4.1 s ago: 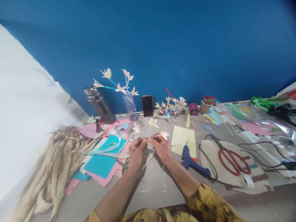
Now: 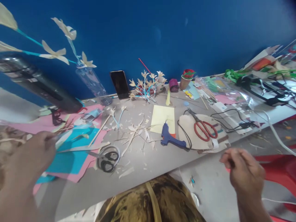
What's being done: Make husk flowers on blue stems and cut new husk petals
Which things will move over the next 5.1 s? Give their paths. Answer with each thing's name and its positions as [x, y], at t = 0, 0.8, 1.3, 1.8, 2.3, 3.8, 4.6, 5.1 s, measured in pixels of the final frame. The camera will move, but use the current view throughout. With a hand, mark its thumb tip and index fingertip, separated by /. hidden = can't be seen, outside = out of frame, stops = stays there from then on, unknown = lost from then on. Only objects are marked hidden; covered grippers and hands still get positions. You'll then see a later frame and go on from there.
small black-handled scissors: [107, 160] [105, 162] [105, 162] [106, 158] [97, 158] [97, 150] stops
long light blue paper strip: hidden [80, 156] [81, 150] [78, 145] [78, 138] [81, 130] [86, 134] [86, 133]

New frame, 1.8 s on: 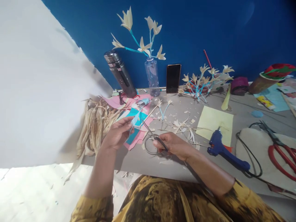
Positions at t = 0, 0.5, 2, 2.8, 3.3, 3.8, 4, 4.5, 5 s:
small black-handled scissors: [155, 140] [148, 137] [151, 131] [152, 131] [151, 130] [150, 131] [150, 131] [159, 121] [163, 135]
long light blue paper strip: [137, 121] [138, 116] [140, 111] [143, 115] [142, 114] [141, 114] [141, 114] [140, 117] [137, 124]
left hand: [134, 125]/[134, 118] [137, 123]/[136, 114] [141, 117]/[138, 121] [144, 122]/[140, 123] [145, 123]/[139, 126] [143, 123]/[138, 126] [143, 124]/[137, 127] [139, 123]/[138, 112] [115, 116]/[113, 112]
right hand: [150, 145]/[159, 149] [143, 134]/[149, 145] [149, 125]/[149, 137] [150, 122]/[151, 135] [150, 121]/[149, 135] [148, 122]/[148, 136] [147, 123]/[147, 137] [159, 115]/[157, 124] [156, 138]/[167, 142]

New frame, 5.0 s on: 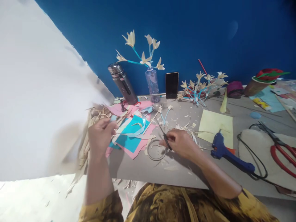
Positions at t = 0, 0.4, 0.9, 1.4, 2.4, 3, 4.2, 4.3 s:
small black-handled scissors: [166, 139] [182, 159] [187, 160] stops
blue hot glue gun: [225, 152] [225, 152] [225, 152] [225, 152] [223, 147] [219, 145] [228, 140] [229, 142]
short light blue paper strip: [110, 122] [176, 150] [180, 155] [180, 151] [197, 152] [226, 144] [188, 134] [188, 134]
left hand: [118, 123]/[116, 119] [175, 150]/[176, 152] [175, 147]/[172, 148] [175, 143]/[170, 142] [190, 145]/[184, 143] [210, 142]/[212, 147] [187, 140]/[183, 142] [184, 140]/[183, 142]
right hand: [160, 143]/[170, 147] [184, 163]/[187, 160] [195, 154]/[195, 159] [195, 148]/[196, 149] [224, 152]/[224, 144] [227, 152]/[222, 145] [230, 153]/[229, 143] [231, 154]/[229, 143]

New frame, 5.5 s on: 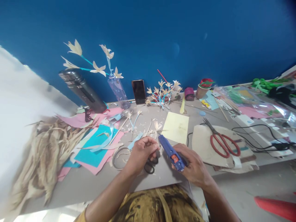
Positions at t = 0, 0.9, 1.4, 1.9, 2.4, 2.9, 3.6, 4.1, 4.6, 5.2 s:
blue hot glue gun: [172, 153] [173, 154] [171, 148] [173, 145] stops
husk flower on a thin wire: [157, 126] [157, 127] [145, 124] [138, 127] [153, 133] [159, 133] [158, 129] [149, 130] [157, 128] [168, 126]
left hand: [160, 144]/[157, 147] [159, 144]/[156, 146] [149, 140]/[145, 141] [141, 144]/[138, 145] [149, 147]/[144, 146] [150, 148]/[149, 151] [155, 145]/[153, 150] [151, 142]/[151, 137] [154, 139]/[157, 133] [146, 134]/[151, 126]
right hand: [172, 162]/[170, 154] [172, 163]/[171, 156] [175, 154]/[173, 147] [161, 147]/[159, 146] [150, 144]/[152, 148] [174, 140]/[169, 145] [153, 151]/[155, 155] [162, 155]/[154, 145] [174, 155]/[162, 149] [179, 156]/[171, 150]

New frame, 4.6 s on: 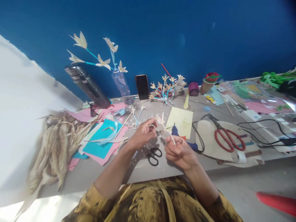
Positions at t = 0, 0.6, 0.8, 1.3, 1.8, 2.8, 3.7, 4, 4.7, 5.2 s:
short light blue paper strip: [140, 132] [140, 132] [140, 132] [137, 132] [135, 131] [136, 144] [138, 142] [141, 143] [141, 145] [146, 146]
husk flower on a thin wire: [161, 121] [173, 119] [169, 118] [165, 118] [160, 120] [142, 122] [142, 122] [142, 124] [139, 128] [142, 127]
left hand: [158, 132]/[161, 127] [150, 128]/[155, 121] [143, 121]/[144, 124] [139, 131]/[140, 133] [135, 125]/[136, 126] [145, 130]/[144, 132] [144, 130]/[143, 131] [146, 131]/[141, 134] [152, 132]/[146, 133] [147, 133]/[146, 136]
right hand: [179, 146]/[166, 141] [184, 148]/[176, 142] [181, 145]/[176, 143] [173, 143]/[169, 142] [166, 143]/[164, 142] [153, 142]/[151, 144] [152, 141]/[152, 145] [152, 142]/[152, 145] [154, 144]/[154, 148] [154, 143]/[155, 147]

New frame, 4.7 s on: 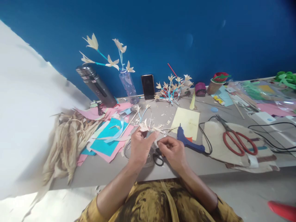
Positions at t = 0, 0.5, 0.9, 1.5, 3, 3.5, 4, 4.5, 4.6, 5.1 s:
short light blue paper strip: [153, 143] [155, 144] [157, 147] [157, 146] [161, 157] [166, 147] [164, 149] [164, 153] stops
husk flower on a thin wire: [145, 127] [148, 126] [154, 128] [155, 129] [163, 134] [168, 134] [172, 135] stops
left hand: [158, 132]/[152, 132] [153, 132]/[152, 135] [158, 137]/[157, 138] [158, 138]/[156, 139] [169, 145]/[163, 149] [165, 142]/[165, 142] [171, 143]/[167, 143] stops
right hand: [160, 144]/[160, 148] [160, 143]/[160, 147] [161, 140]/[160, 141] [161, 140]/[162, 144] [165, 142]/[165, 143] [163, 137]/[168, 140] [170, 141]/[168, 139] [170, 141]/[170, 141] stops

